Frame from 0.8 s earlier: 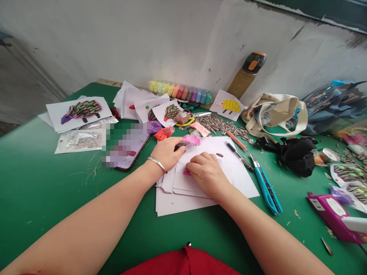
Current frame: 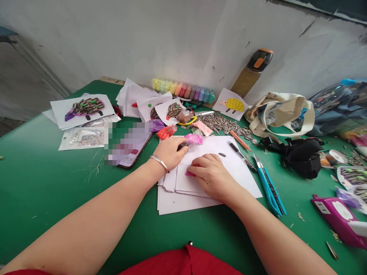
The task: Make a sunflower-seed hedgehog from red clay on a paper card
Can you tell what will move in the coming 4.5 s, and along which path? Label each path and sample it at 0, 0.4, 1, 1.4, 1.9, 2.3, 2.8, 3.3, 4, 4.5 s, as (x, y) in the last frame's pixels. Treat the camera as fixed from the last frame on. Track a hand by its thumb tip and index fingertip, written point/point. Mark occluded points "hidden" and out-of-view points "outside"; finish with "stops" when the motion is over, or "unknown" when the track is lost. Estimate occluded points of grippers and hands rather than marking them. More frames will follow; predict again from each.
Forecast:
small plastic bag of black clay: (182, 146) (184, 147) (183, 148) (184, 148) (184, 147) (184, 148) (183, 148) (183, 148) (181, 139) (182, 138)
paper card with red clay hedgehog: (193, 179) (193, 179) (193, 179) (193, 179) (193, 179) (193, 179) (193, 179) (193, 179) (207, 169) (208, 168)
left hand: (187, 147)/(192, 142) (186, 150)/(193, 142) (186, 150)/(192, 141) (186, 150)/(192, 141) (186, 150)/(190, 141) (187, 149)/(191, 141) (186, 150)/(192, 141) (187, 150)/(192, 142) (184, 141)/(185, 126) (198, 168)/(200, 160)
right hand: (197, 172)/(188, 174) (200, 173)/(187, 174) (200, 171)/(188, 172) (198, 172)/(187, 172) (195, 172)/(188, 174) (202, 171)/(190, 172) (202, 170)/(189, 172) (208, 168)/(193, 167) (226, 174)/(215, 171) (225, 181)/(215, 167)

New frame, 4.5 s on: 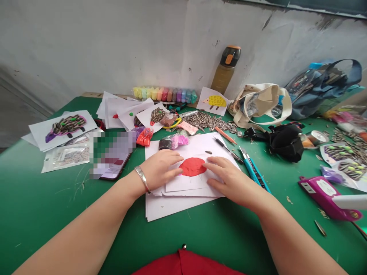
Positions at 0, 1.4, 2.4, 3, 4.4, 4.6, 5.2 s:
small plastic bag of black clay: (165, 144) (165, 144) (162, 143) (183, 161) (176, 167) stops
paper card with red clay hedgehog: (192, 169) (190, 168) (179, 180) stops
left hand: (183, 170)/(186, 162) (180, 184)/(182, 160) (165, 143)/(169, 137) (186, 162)/(187, 157) (185, 167)/(182, 168) (185, 166)/(183, 166) (186, 165)/(184, 165)
right hand: (212, 179)/(201, 166) (207, 180)/(197, 178) (192, 154)/(186, 146) (192, 150)/(195, 154) (190, 155)/(190, 165) (189, 161)/(189, 166) (188, 165)/(196, 173)

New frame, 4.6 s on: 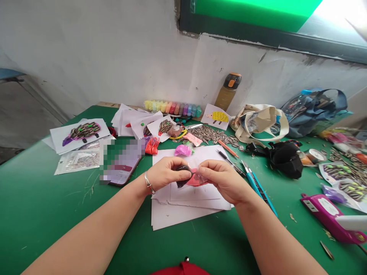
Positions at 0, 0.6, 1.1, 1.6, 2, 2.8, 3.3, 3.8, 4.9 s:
small plastic bag of black clay: (185, 175) (186, 173) (186, 173) (185, 173) (185, 174) (183, 168) (184, 168) (184, 169) (183, 165)
left hand: (194, 175)/(192, 175) (195, 173)/(192, 174) (193, 169)/(192, 172) (195, 171)/(193, 173) (196, 178)/(191, 176) (194, 166)/(189, 167) (194, 165)/(191, 166) (194, 166)/(191, 166) (192, 160)/(188, 162)
right hand: (199, 170)/(198, 175) (198, 174)/(205, 182) (203, 167)/(203, 177) (198, 176)/(204, 180) (194, 177)/(198, 182) (200, 168)/(195, 168) (201, 171)/(194, 170) (196, 172)/(190, 167) (199, 165)/(197, 167)

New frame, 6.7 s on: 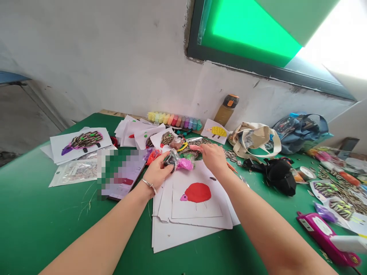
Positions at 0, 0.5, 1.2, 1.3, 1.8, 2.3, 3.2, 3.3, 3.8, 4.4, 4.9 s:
small plastic bag of brown clay: (177, 143) (175, 144) (196, 173) (197, 180) (198, 183) (201, 187) (201, 196) (201, 196) (201, 195) (202, 201) (202, 193)
left hand: (176, 165)/(170, 152) (178, 167)/(169, 153) (198, 175)/(192, 181) (200, 178)/(196, 181) (205, 187)/(199, 186) (206, 185)/(198, 188) (211, 190)/(205, 191) (211, 190)/(205, 192) (211, 193)/(206, 195) (210, 192)/(204, 198) (208, 195)/(209, 200)
right hand: (205, 152)/(199, 153) (176, 147)/(174, 145) (194, 195)/(187, 182) (204, 185)/(203, 169) (204, 184)/(206, 184) (204, 187)/(204, 189) (205, 190)/(204, 192) (203, 191)/(205, 196) (212, 187)/(206, 191) (206, 193)/(212, 203) (209, 186)/(210, 194)

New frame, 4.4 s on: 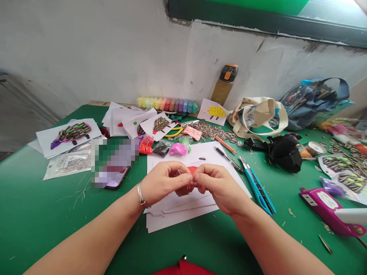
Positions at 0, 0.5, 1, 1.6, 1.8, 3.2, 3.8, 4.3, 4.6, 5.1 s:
small plastic bag of brown clay: (185, 186) (186, 177) (182, 173) (188, 171) (189, 173) (186, 178) (189, 177) (187, 179) (185, 178) (188, 181)
left hand: (197, 176)/(192, 182) (196, 178)/(199, 183) (191, 170)/(189, 165) (193, 173)/(197, 167) (190, 172)/(194, 165) (193, 173)/(190, 189) (190, 177)/(188, 183) (191, 174)/(193, 182) (190, 175)/(189, 180) (191, 177)/(188, 184)
right hand: (194, 177)/(200, 186) (197, 169)/(198, 177) (195, 169)/(199, 177) (199, 169)/(198, 171) (198, 174)/(196, 170) (194, 172)/(194, 180) (195, 173)/(194, 180) (196, 178)/(201, 184) (194, 176)/(197, 184) (189, 176)/(192, 181)

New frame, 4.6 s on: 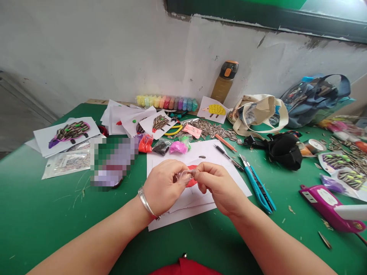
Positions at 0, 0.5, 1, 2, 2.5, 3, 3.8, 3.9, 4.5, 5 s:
small plastic bag of brown clay: (185, 176) (188, 179) (188, 180) (182, 185) (173, 172) (169, 162) (168, 156) stops
small pinch of brown clay: hidden hidden hidden hidden (200, 163) (198, 165) (194, 172) (193, 172) (194, 175) (194, 175)
left hand: (190, 173)/(189, 178) (191, 175)/(188, 182) (200, 188)/(202, 165) (195, 171)/(190, 177) (185, 159)/(178, 164) (176, 153)/(173, 156) (198, 171)/(196, 174) (197, 169)/(195, 174) (198, 174)/(196, 180) (198, 175)/(194, 180)
right hand: (194, 175)/(197, 182) (189, 174)/(192, 179) (199, 176)/(198, 180) (202, 171)/(195, 172) (202, 167)/(198, 165) (200, 168)/(197, 159) (198, 178)/(195, 172) (196, 179)/(194, 171) (199, 177)/(191, 175) (200, 175)/(198, 180)

